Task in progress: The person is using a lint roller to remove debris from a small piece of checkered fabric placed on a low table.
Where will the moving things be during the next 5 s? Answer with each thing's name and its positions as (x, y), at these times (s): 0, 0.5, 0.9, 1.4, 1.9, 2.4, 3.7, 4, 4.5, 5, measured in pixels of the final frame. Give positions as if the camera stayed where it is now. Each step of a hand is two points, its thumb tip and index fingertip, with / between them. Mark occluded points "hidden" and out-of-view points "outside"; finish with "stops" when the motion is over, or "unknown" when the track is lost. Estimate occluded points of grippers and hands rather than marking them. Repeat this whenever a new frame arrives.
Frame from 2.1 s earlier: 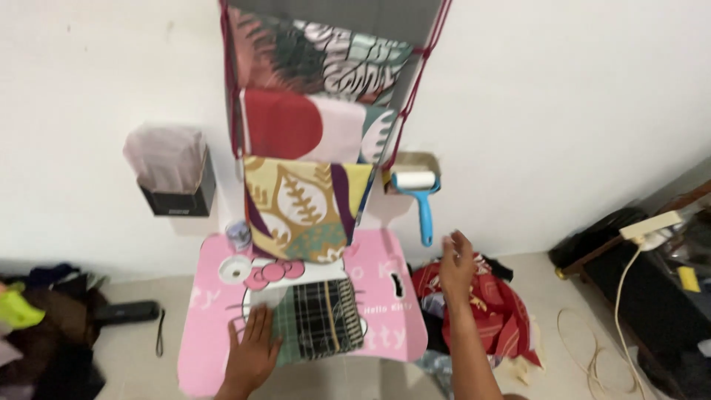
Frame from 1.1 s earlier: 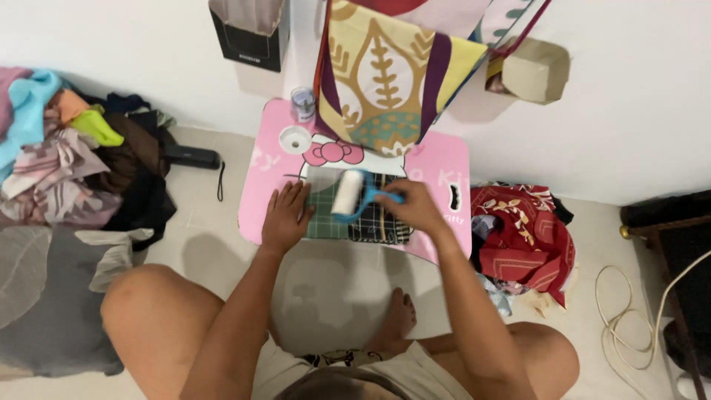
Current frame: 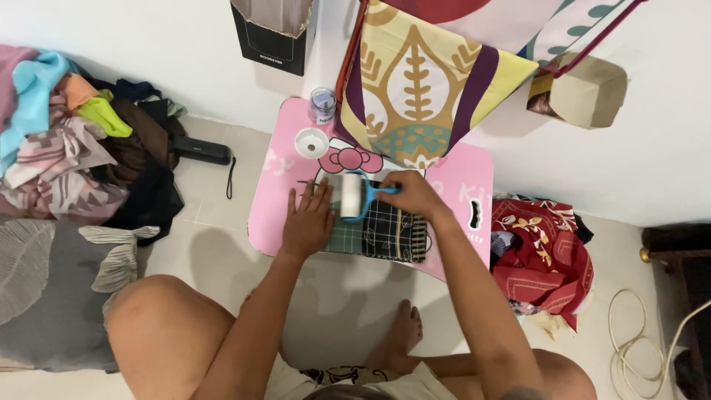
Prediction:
blue lint roller: (366, 194) (423, 203) (388, 218) (413, 234) (439, 252) (389, 199) (336, 202) (337, 192) (354, 257) (362, 188)
left hand: (332, 213)/(331, 187) (335, 211)/(331, 186) (334, 212)/(332, 186) (337, 215)/(333, 189) (338, 213)/(331, 187) (339, 212)/(336, 186) (350, 268)/(347, 240) (343, 270)/(330, 268) (309, 231)/(307, 212) (328, 209)/(336, 193)
right hand: (377, 199)/(382, 191) (439, 210)/(443, 205) (400, 222)/(403, 215) (427, 241)/(429, 233) (453, 261)/(454, 255) (402, 205)/(405, 198) (339, 219)/(341, 205) (336, 211)/(342, 195) (370, 281)/(372, 257) (371, 195)/(375, 184)

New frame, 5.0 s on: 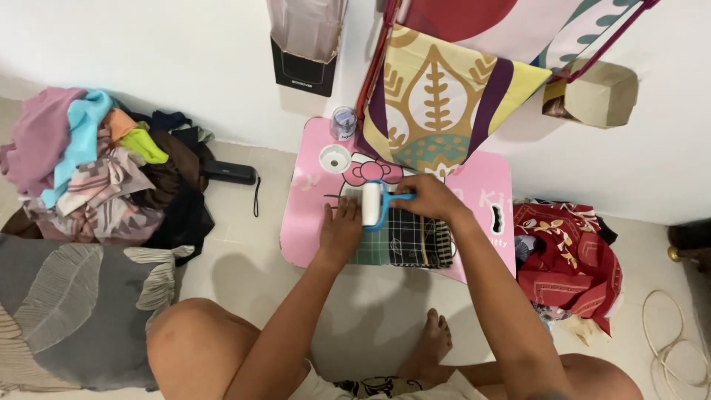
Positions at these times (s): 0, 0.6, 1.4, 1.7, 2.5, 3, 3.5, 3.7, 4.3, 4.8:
blue lint roller: (384, 200) (460, 207) (462, 236) (398, 240) (443, 223) (450, 215) (441, 216) (443, 241) (521, 237) (608, 132)
left hand: (352, 222)/(358, 206) (346, 223)/(354, 207) (354, 239)/(354, 214) (357, 249)/(357, 236) (368, 227)/(369, 214) (374, 227)/(365, 200) (372, 227)/(364, 200) (373, 225)/(363, 199) (369, 236)/(360, 207) (367, 238)/(356, 209)
right hand: (394, 207)/(397, 196) (472, 213)/(476, 209) (473, 245)/(477, 239) (407, 249)/(412, 240) (455, 230)/(459, 224) (459, 225)/(463, 221) (445, 229)/(449, 217) (445, 255)/(449, 245) (523, 263)/(529, 250) (591, 153)/(602, 146)

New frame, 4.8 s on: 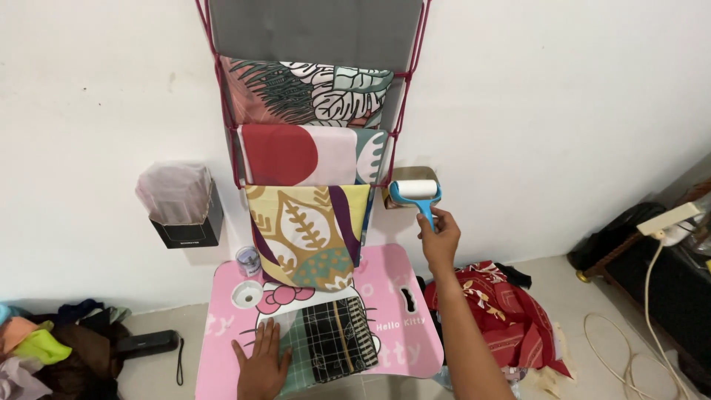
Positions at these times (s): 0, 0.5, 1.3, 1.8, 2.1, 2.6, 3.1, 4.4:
blue lint roller: (420, 201) (416, 197) (416, 197) (416, 197) (416, 197) (416, 197) (416, 210) (349, 334)
green and black checkered fabric: (315, 343) (315, 343) (326, 337) (321, 327) (315, 330) stops
left hand: (291, 350)/(275, 325) (307, 371)/(288, 332) (280, 354)/(280, 341) (290, 337)/(277, 314) (298, 347)/(279, 324) (297, 354)/(280, 327) (290, 367)/(270, 338) (269, 348)/(266, 329)
right hand: (420, 218)/(427, 210) (429, 250)/(443, 238) (380, 335)/(372, 320) (364, 309)/(367, 287) (336, 327)/(341, 301) (390, 314)/(401, 297) (420, 237)/(435, 225) (370, 335)/(375, 329)

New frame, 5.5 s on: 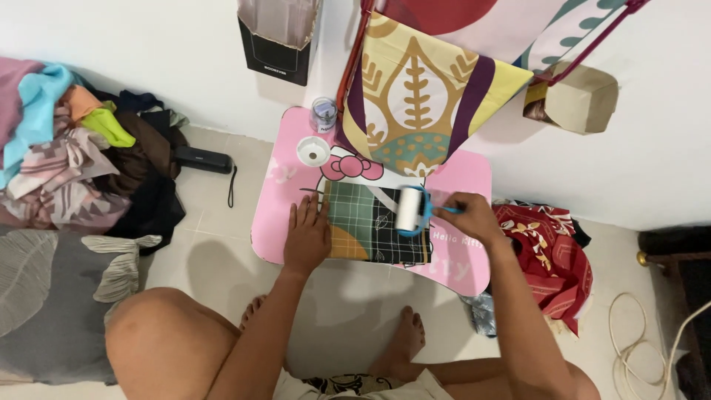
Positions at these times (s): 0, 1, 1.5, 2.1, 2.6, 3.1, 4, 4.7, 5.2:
blue lint roller: (424, 210) (400, 220) (345, 194) (377, 266) (369, 232) (446, 244) (445, 216) (442, 206) (430, 223)
left hand: (327, 224)/(328, 204) (353, 269)/(353, 254) (343, 267)/(347, 257) (329, 231)/(332, 213) (339, 222)/(339, 201) stops
right hand: (436, 215)/(445, 214) (410, 247)/(410, 220) (347, 215)/(347, 193) (393, 291)/(395, 260) (383, 237)/(386, 232) (461, 251)/(464, 248) (459, 222)/(464, 219) (454, 213)/(459, 212) (430, 238)/(434, 224)

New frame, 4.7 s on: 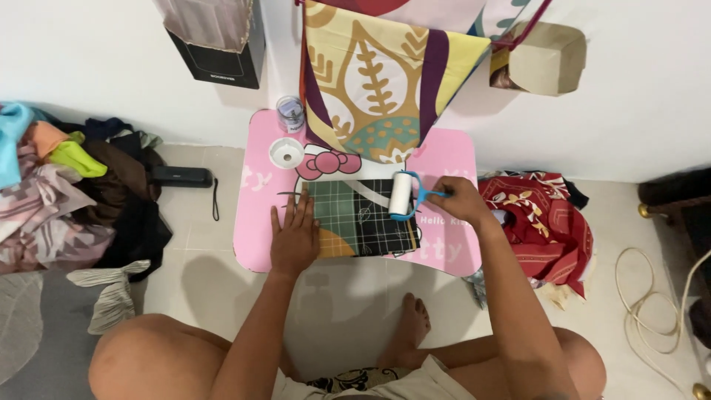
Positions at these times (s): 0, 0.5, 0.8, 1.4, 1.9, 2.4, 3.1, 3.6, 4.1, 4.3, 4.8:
blue lint roller: (417, 194) (403, 215) (416, 257) (355, 239) (421, 236) (359, 198) (442, 204) (428, 236) (563, 146) (589, 101) (549, 122)
left hand: (316, 222)/(312, 199) (316, 222)/(311, 200) (317, 221)/(312, 199) (323, 228)/(313, 204) (324, 229)/(314, 204) (322, 230)/(312, 205) (324, 227)/(313, 203) (322, 228)/(311, 203) (317, 246)/(305, 219) (313, 247)/(304, 220) (339, 258)/(320, 220)
right hand: (430, 200)/(435, 198) (406, 230)/(410, 214) (422, 277)/(423, 259) (372, 244)/(370, 231) (438, 243)/(438, 233) (368, 202)/(377, 198) (452, 212)/(458, 210) (438, 242)/(443, 239) (544, 191)/(555, 164) (554, 143)/(567, 123) (528, 158)/(555, 142)

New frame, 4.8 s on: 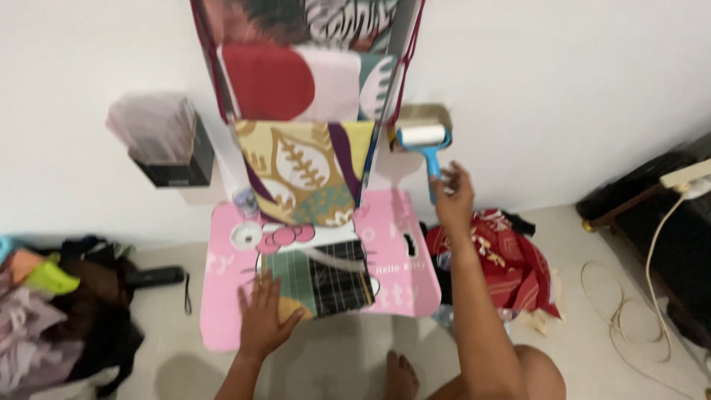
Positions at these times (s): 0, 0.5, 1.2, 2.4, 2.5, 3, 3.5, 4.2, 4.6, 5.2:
blue lint roller: (427, 150) (420, 133) stops
green and black checkered fabric: (315, 281) (313, 275) (345, 294) (323, 270) (322, 270) (322, 285) (322, 266) (320, 262) stops
left hand: (303, 309)/(279, 278) (354, 303)/(358, 273) (315, 282)/(324, 274) (292, 313)/(303, 276) (292, 313)/(302, 276) (290, 328)/(300, 295) (296, 280)/(289, 288) (296, 264)/(285, 264) (294, 264)/(283, 265) (300, 262)/(291, 250)
right hand: (433, 179)/(450, 163) (425, 263)/(436, 255) (423, 261)/(369, 255) (374, 300)/(343, 268) (373, 300)/(342, 270) (374, 302)/(348, 289) (362, 273)/(362, 279) (349, 257)/(357, 260) (348, 256)/(356, 258) (338, 261)/(343, 240)

